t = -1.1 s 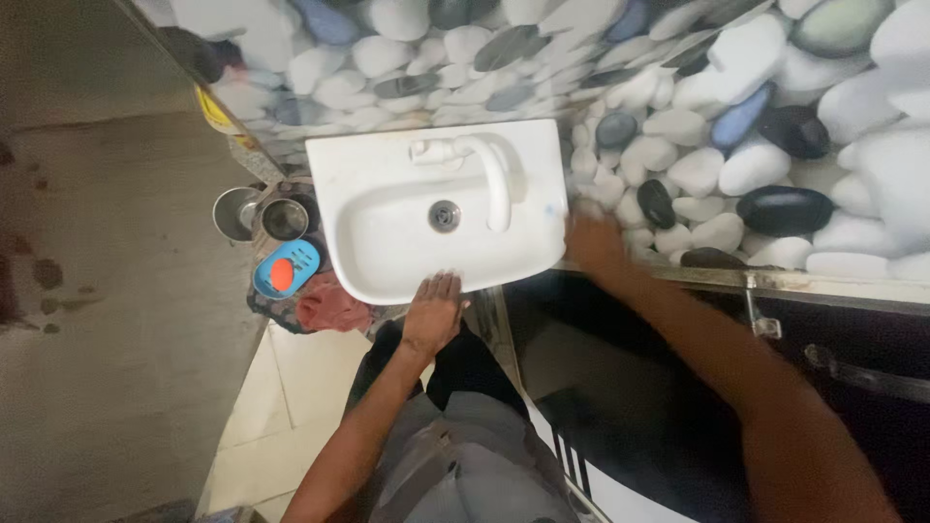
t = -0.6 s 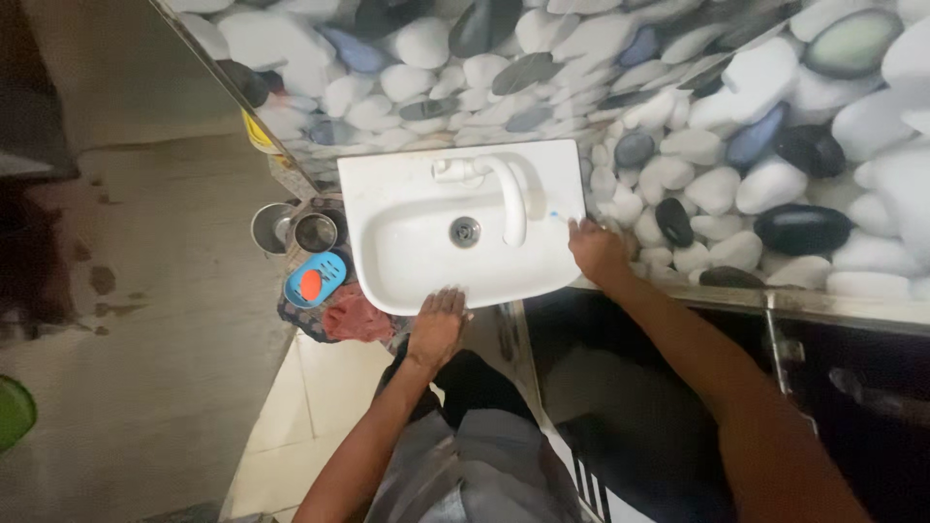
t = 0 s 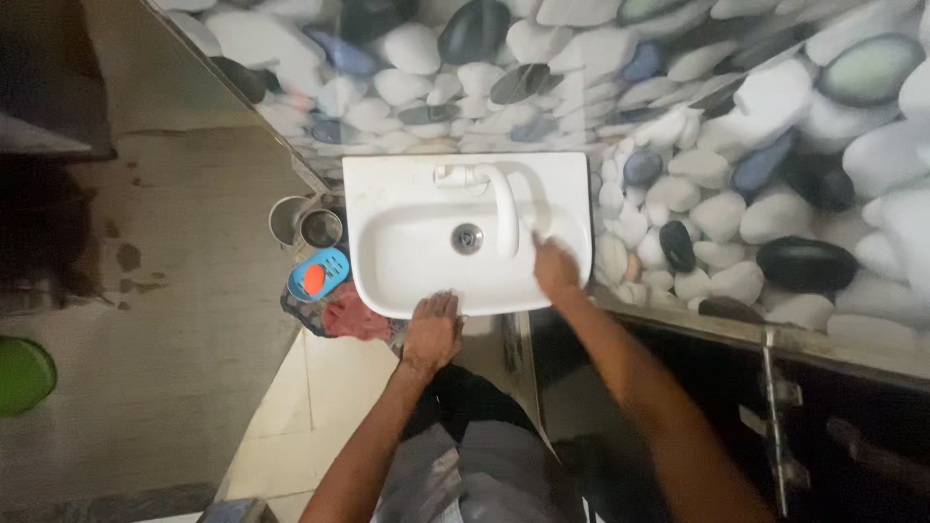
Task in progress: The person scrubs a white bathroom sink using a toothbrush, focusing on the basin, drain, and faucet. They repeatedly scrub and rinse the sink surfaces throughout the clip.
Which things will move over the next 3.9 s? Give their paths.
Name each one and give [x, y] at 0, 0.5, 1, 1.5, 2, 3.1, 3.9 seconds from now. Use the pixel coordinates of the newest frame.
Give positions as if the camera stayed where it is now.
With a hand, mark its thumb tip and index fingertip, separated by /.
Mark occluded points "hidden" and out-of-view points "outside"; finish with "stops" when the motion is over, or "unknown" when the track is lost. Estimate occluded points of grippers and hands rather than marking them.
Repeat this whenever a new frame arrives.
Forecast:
blue and white toothbrush: [535, 235] [505, 234] [476, 232] [415, 245] [394, 250] [389, 265] [402, 217]
left hand: [462, 325]/[453, 301] [465, 320]/[455, 297] [465, 317]/[453, 294] [461, 314]/[447, 291] [397, 319]/[385, 298] [382, 318]/[378, 298] [384, 314]/[380, 296]
right hand: [547, 258]/[538, 235] [517, 261]/[512, 257] [503, 257]/[492, 241] [434, 251]/[431, 247] [415, 259]/[421, 263] [405, 268]/[417, 276] [409, 227]/[417, 238]

